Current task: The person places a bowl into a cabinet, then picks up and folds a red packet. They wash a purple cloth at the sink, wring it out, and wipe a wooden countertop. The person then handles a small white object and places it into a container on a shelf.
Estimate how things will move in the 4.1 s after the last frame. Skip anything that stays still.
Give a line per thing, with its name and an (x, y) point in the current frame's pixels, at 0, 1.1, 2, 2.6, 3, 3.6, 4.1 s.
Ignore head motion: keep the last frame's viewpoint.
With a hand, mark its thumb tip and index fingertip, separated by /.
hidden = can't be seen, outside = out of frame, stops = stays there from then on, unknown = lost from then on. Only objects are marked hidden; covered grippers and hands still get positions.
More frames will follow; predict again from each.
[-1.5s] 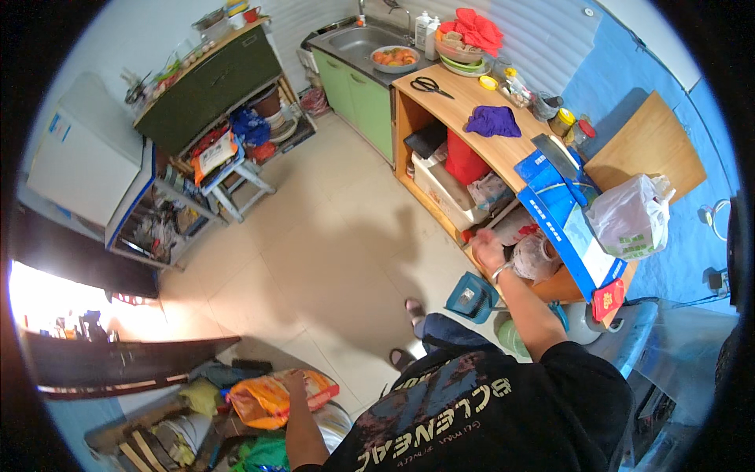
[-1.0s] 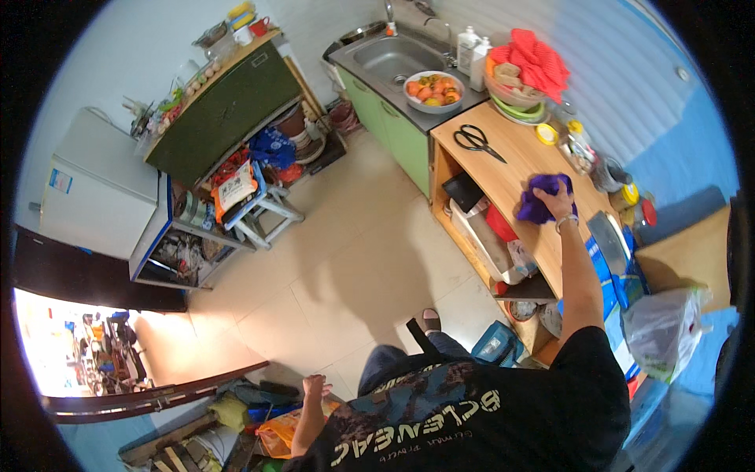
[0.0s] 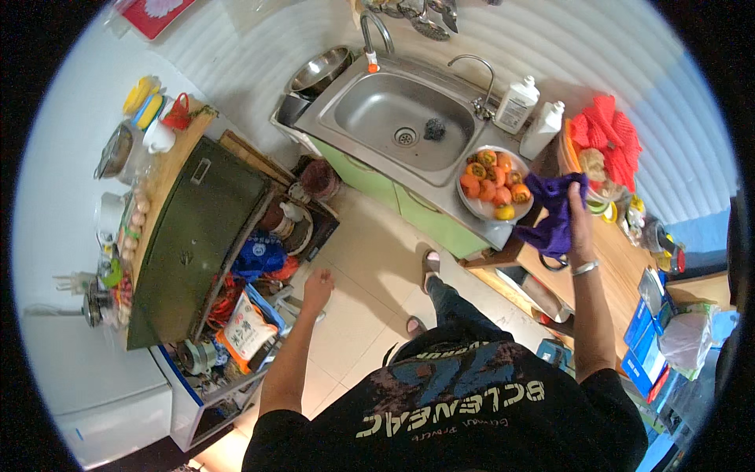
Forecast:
purple cloth: (552, 212) (389, 101) (398, 100) (410, 100) (407, 105) (402, 106) (405, 112)
left hand: (330, 275)/(328, 271) (384, 85)/(383, 96) (394, 92)/(405, 102) (404, 107)/(412, 116) (389, 114)/(396, 114) (395, 100)/(408, 112) (401, 113)/(407, 117)
right hand: (571, 187)/(559, 192) (409, 96)/(400, 97) (389, 106)/(400, 97) (405, 97)/(410, 102) (421, 94)/(416, 96) (390, 100)/(395, 112) (419, 105)/(424, 115)

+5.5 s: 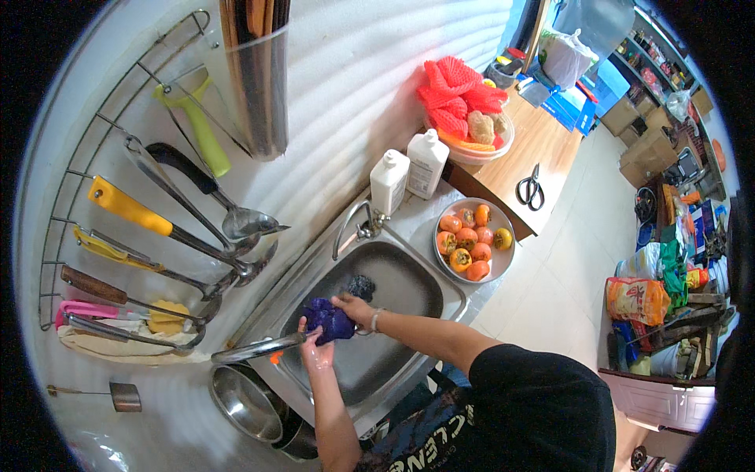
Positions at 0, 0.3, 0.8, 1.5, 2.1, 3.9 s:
purple cloth: (328, 320) (334, 318) (332, 329) (333, 319) (326, 328) (339, 331)
left hand: (315, 330)/(306, 318) (310, 329)/(322, 323) (307, 318)/(324, 307) (309, 310)/(321, 303) (306, 326)/(320, 324) (319, 319)/(335, 312)
right hand: (327, 302)/(332, 299) (318, 319)/(323, 318) (317, 304)/(326, 304) (327, 295)/(332, 296) (319, 367)/(324, 357) (322, 311)/(331, 306)

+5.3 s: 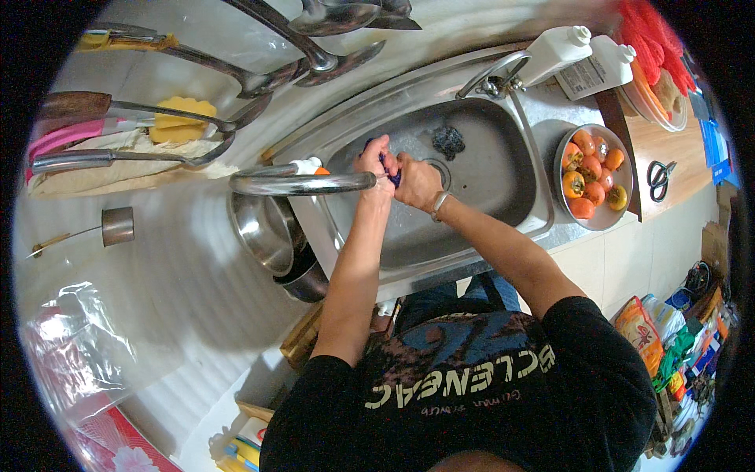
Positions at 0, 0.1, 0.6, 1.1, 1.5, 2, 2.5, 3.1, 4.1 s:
purple cloth: (392, 175) (392, 166) (402, 174) (393, 186) (406, 181) (393, 176) (384, 202) (406, 199) (467, 186)
orange and white tap handle: (319, 170) (319, 170) (319, 170) (319, 170) (319, 170) (319, 170) (319, 170) (314, 188) (320, 176)
steel wool scourer: (447, 142) (447, 142) (447, 142) (451, 137) (479, 135) stops
left hand: (383, 135)/(381, 152) (382, 135)/(383, 145) (414, 167)/(406, 149) (374, 144)/(380, 143) (394, 140)/(398, 140) (384, 135)/(389, 152) (338, 180)/(341, 174) (335, 159)/(331, 171) (459, 237)/(481, 202)
right hand: (392, 185)/(402, 166) (391, 185)/(401, 162) (387, 199)/(389, 190) (422, 151)/(431, 137) (409, 169)/(395, 166) (391, 195)/(397, 187) (402, 229)/(403, 212) (418, 227)/(419, 213) (458, 215)/(460, 208)

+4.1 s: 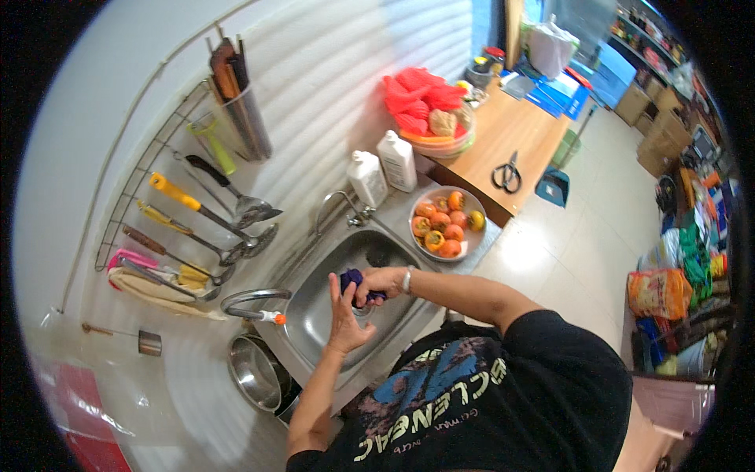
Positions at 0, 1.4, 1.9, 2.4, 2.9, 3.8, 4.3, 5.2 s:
purple cloth: (354, 283) hidden (352, 308) (366, 277) (348, 293) (492, 302) (525, 291) (562, 238)
left hand: (372, 320)/(353, 282) (365, 317)/(358, 311) (361, 318)/(357, 305) (348, 278)/(358, 271) (319, 279)/(343, 272) (482, 279)/(517, 286) (544, 278)/(557, 285) (527, 205)/(513, 188)
right hand: (358, 303)/(358, 299) (362, 316)/(357, 303) (357, 312)/(346, 292) (369, 269)/(368, 274) (355, 278)/(363, 279) (487, 309)/(492, 303) (542, 275)/(532, 280) (583, 209)/(570, 212)

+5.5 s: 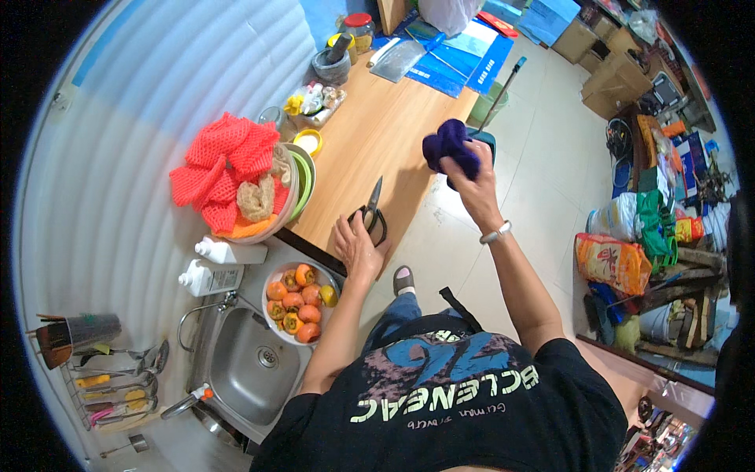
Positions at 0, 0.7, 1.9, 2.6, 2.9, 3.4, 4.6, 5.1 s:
purple cloth: (452, 147) (391, 121) (337, 214) (408, 158) (414, 109) (414, 109) (389, 122) (346, 141)
black scissors: (370, 215) (373, 215) (363, 269) (350, 211) (341, 201) (343, 201) (345, 207) (358, 222)
yellow jar lid: (307, 143) (307, 143) (307, 143) (307, 143) (307, 143) (318, 140) (266, 118) (266, 118)
left hand: (387, 243)/(357, 212) (397, 245)/(356, 225) (397, 288)/(345, 277) (370, 237)/(330, 217) (361, 227)/(321, 210) (366, 226)/(331, 213) (365, 229)/(338, 224) (385, 248)/(354, 247)
right hand: (444, 163)/(461, 142) (373, 126)/(373, 105) (322, 248)/(305, 233) (414, 174)/(394, 163) (377, 125)/(364, 107) (336, 152)/(334, 148) (377, 144)/(364, 137) (315, 162)/(301, 154)

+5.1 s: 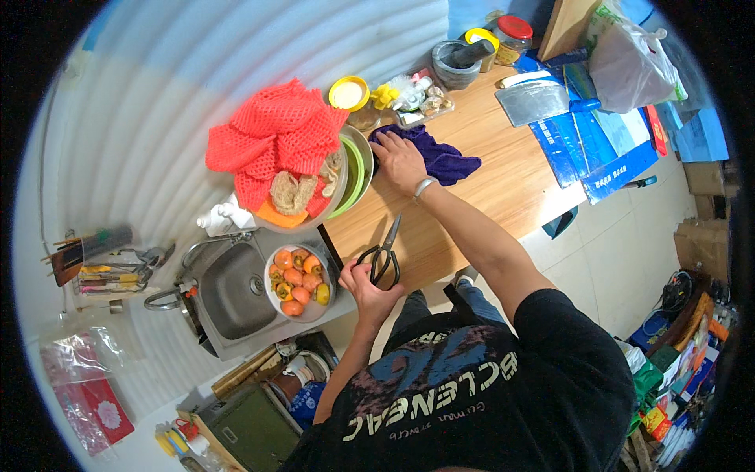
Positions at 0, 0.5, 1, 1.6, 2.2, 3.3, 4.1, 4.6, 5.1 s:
purple cloth: (425, 155) (494, 140) (492, 125) stops
black scissors: (383, 254) (384, 215) (385, 209) (388, 211) (385, 211) (388, 211) (391, 209) (386, 209) (385, 209)
bottle brush with yellow sponge tip: (401, 92) (401, 92) (401, 92) (402, 93) (448, 142) (432, 175) stops
green-rimmed white jar lid: hidden hidden hidden hidden (402, 97) (401, 97) (413, 163) (404, 144) (404, 144)
left hand: (395, 285)/(369, 269) (393, 244)/(370, 227) (395, 238)/(367, 217) (397, 234)/(370, 218) (397, 234)/(369, 219) (394, 230)/(371, 218) (397, 228)/(375, 216) (390, 228)/(368, 218) (390, 228)/(368, 219)
right hand: (383, 158)/(373, 142) (473, 140)/(469, 122) (426, 106)/(420, 81) (407, 92)/(391, 80) (441, 158)/(443, 137) (409, 114)/(409, 105) (429, 180)/(424, 174) (403, 115)/(406, 109) (425, 125)/(426, 121)

